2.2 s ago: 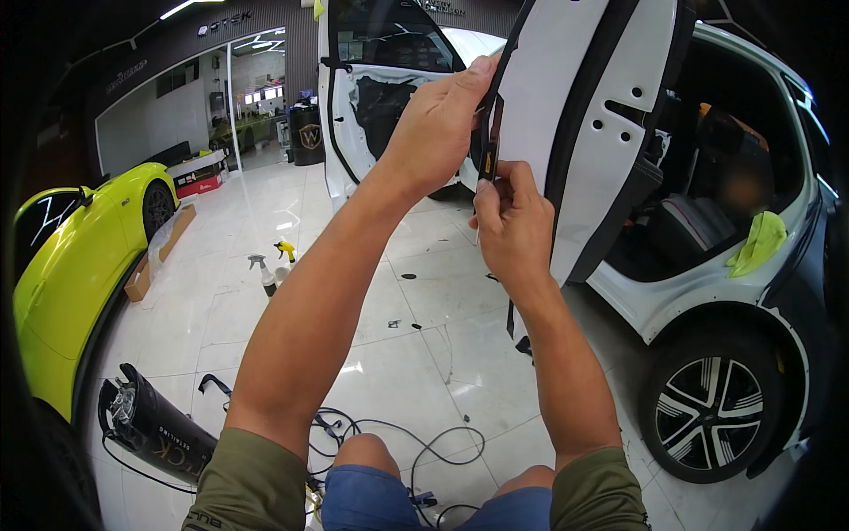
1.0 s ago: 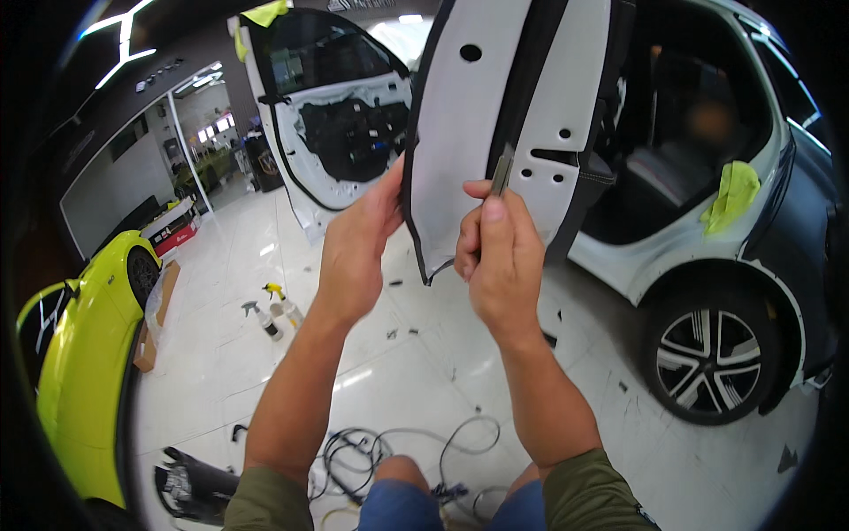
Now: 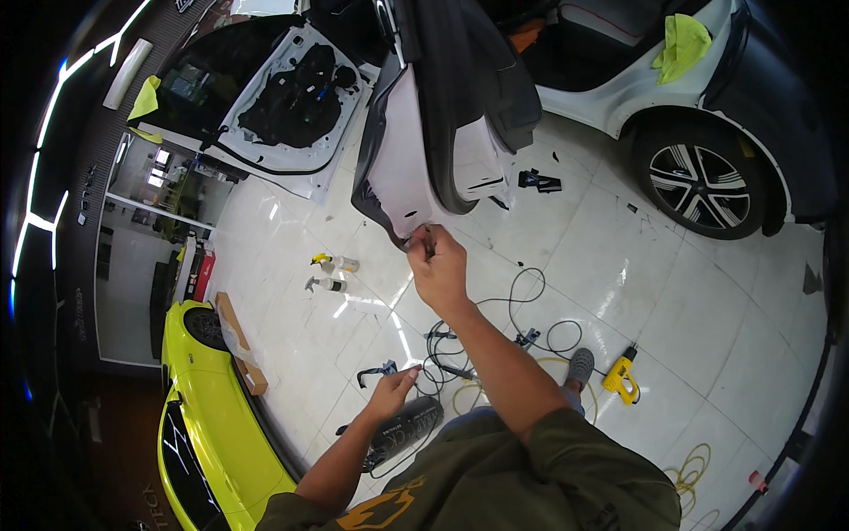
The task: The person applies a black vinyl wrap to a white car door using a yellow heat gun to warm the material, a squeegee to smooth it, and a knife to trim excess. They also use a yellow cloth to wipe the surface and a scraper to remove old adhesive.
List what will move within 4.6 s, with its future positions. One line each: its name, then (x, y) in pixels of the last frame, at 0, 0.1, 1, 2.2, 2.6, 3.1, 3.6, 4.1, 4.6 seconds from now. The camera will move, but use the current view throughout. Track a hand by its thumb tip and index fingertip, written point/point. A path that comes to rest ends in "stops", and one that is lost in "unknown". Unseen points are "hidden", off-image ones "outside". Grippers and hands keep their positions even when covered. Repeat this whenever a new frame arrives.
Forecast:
silver utility knife: (430, 243) (445, 232) (688, 56) (539, 298) (429, 195) (420, 174) (484, 248) (579, 323) (617, 308)
left hand: (413, 372)/(418, 370) (414, 374)/(420, 373) (435, 273)/(442, 234) (342, 192)/(333, 176) (336, 210)/(337, 172) (334, 229)/(337, 183) (342, 184)/(332, 153) (334, 215)/(324, 172) (359, 180)/(338, 146)
right hand: (416, 239)/(420, 236) (432, 226)/(437, 223) (670, 53)/(675, 59) (534, 305)/(534, 299) (396, 221)/(382, 216) (372, 180)/(354, 188) (458, 267)/(454, 253) (573, 331)/(570, 324) (614, 317)/(614, 309)

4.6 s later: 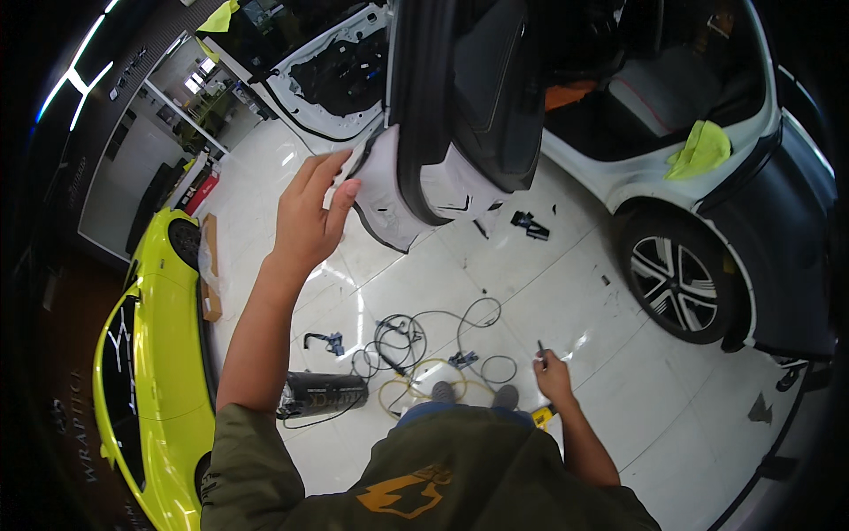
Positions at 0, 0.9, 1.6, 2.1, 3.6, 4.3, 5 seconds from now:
silver utility knife: (543, 354) (568, 482) (557, 488) (625, 437) (414, 438) (229, 458) (229, 458)
yellow heat gun: (543, 416) (543, 416) (543, 416) (543, 416) (555, 427) (571, 386) (582, 269)
left hand: (356, 177)/(351, 150) (393, 213)/(389, 191) (399, 239)/(393, 240) (370, 240)/(365, 237) (543, 416)/(557, 410) (447, 410)/(454, 392) (316, 299)/(327, 289)
right hand: (536, 361)/(540, 355) (574, 483)/(569, 486) (560, 493)/(562, 487) (618, 443)/(620, 434) (558, 446)/(560, 440) (563, 450)/(574, 429) (573, 391)/(548, 363)

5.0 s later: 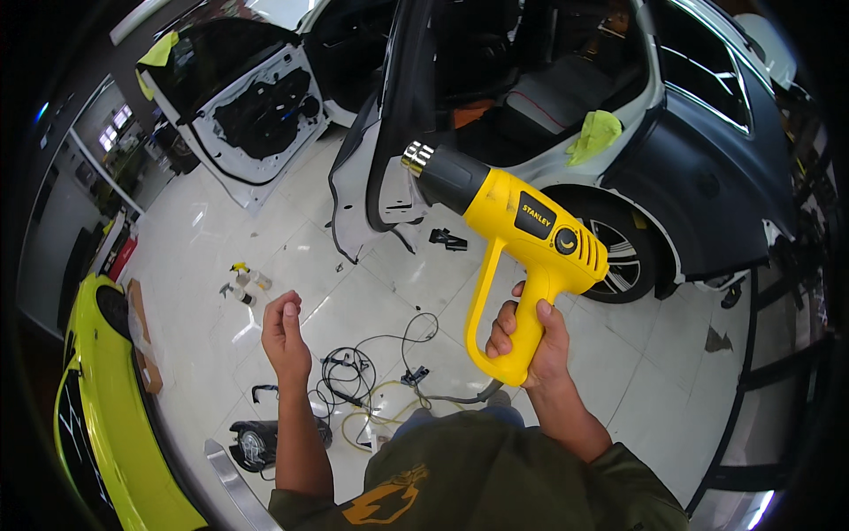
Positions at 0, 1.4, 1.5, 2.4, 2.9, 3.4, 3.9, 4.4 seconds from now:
yellow heat gun: (520, 219) (490, 224) (502, 223) (511, 197) (553, 217) (532, 201) (510, 196) (530, 223)
left hand: (289, 305)/(296, 296) (338, 171)/(332, 155) (350, 170)/(343, 151) (320, 191)/(312, 168) (366, 127)/(354, 128) (297, 169)/(302, 164) (295, 170)/(295, 163) (334, 142)/(330, 136)
right hand: (547, 301)/(518, 292) (518, 306)/(494, 295) (527, 306)/(504, 294) (539, 282)/(509, 272) (568, 293)/(549, 282) (559, 285)/(533, 274) (541, 282)/(514, 271) (554, 300)/(531, 289)

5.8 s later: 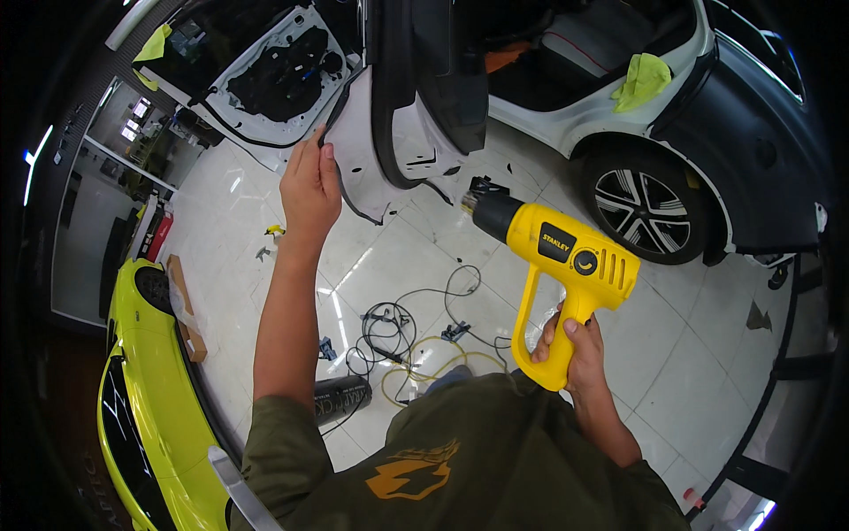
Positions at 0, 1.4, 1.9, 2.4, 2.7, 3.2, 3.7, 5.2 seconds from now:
yellow heat gun: (553, 242) (526, 235) (517, 237) (548, 313) (557, 287) (492, 220) (490, 261) (474, 231)
left hand: (331, 147)/(326, 126) (383, 381)/(386, 386) (368, 328)/(380, 339) (358, 121)/(349, 100) (296, 149)/(307, 130) (318, 297)/(328, 294) (332, 161)/(326, 162) (394, 390)/(399, 388)
right hand: (569, 319)/(561, 305) (514, 328)/(519, 305) (507, 323)/(516, 301) (542, 355)/(546, 353) (553, 339)/(556, 334) (500, 295)/(495, 279) (501, 311)/(504, 303) (492, 267)/(492, 271)

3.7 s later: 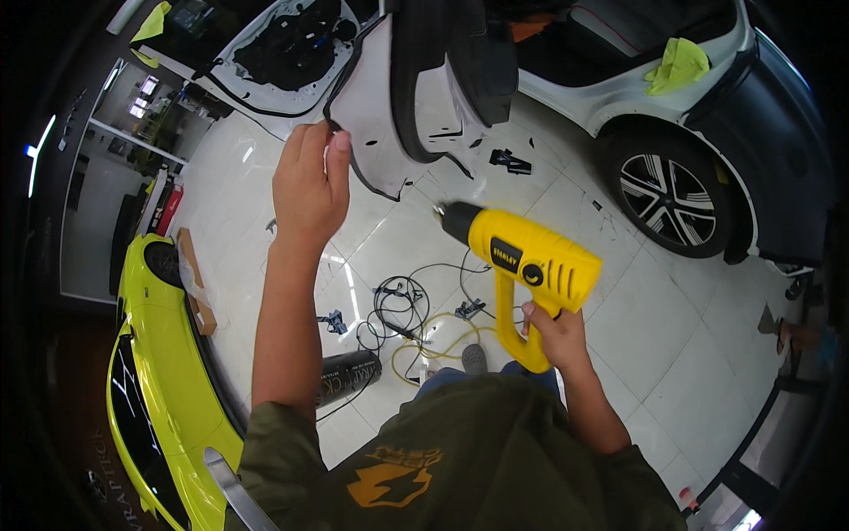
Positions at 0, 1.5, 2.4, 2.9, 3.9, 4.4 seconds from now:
yellow heat gun: (517, 250) (500, 214) (489, 224) (543, 235) (521, 204) (612, 186)
left hand: (339, 135)/(332, 136) (407, 374)/(411, 372) (404, 229)/(394, 221) (400, 197)/(391, 200) (385, 216)/(369, 201) (383, 195)/(372, 181)
right hand: (527, 306)/(531, 297) (519, 255)/(518, 258) (503, 265)/(499, 271) (556, 277)/(547, 284) (550, 271)/(537, 268) (632, 297)/(602, 276)

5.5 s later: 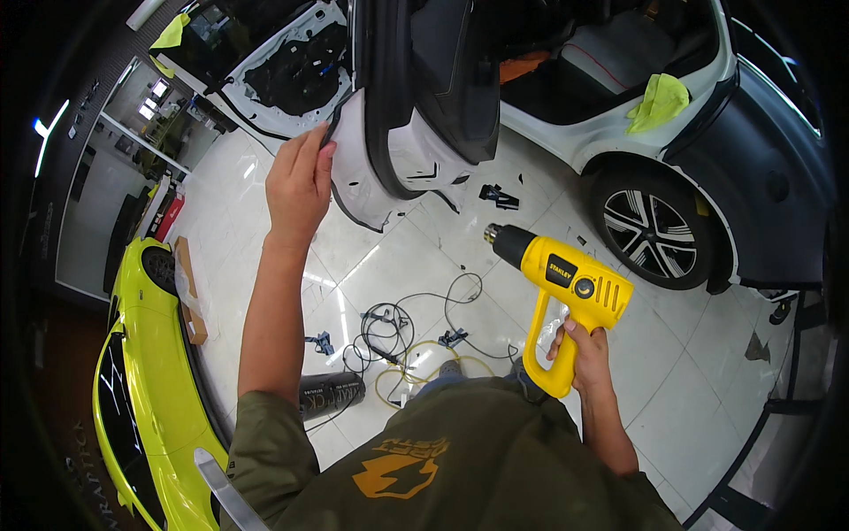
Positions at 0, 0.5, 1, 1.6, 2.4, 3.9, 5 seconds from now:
silver utility knife: (228, 491) (228, 491) (228, 491) (228, 491) (228, 491) (228, 491) (474, 292)
yellow heat gun: (562, 271) (511, 224) (489, 225) (521, 284) (490, 240) (541, 300) (501, 287)
left hand: (335, 149)/(322, 122) (343, 292)/(335, 279) (290, 288)/(290, 274) (334, 147)/(327, 129) (277, 235)/(288, 213) (435, 441)/(474, 410) (479, 293)/(478, 292)
right hand: (567, 323)/(566, 320) (525, 307)/(523, 282) (504, 308)/(502, 284) (527, 338)/(531, 326) (501, 324)/(498, 315) (547, 331)/(545, 322) (509, 301)/(509, 291)

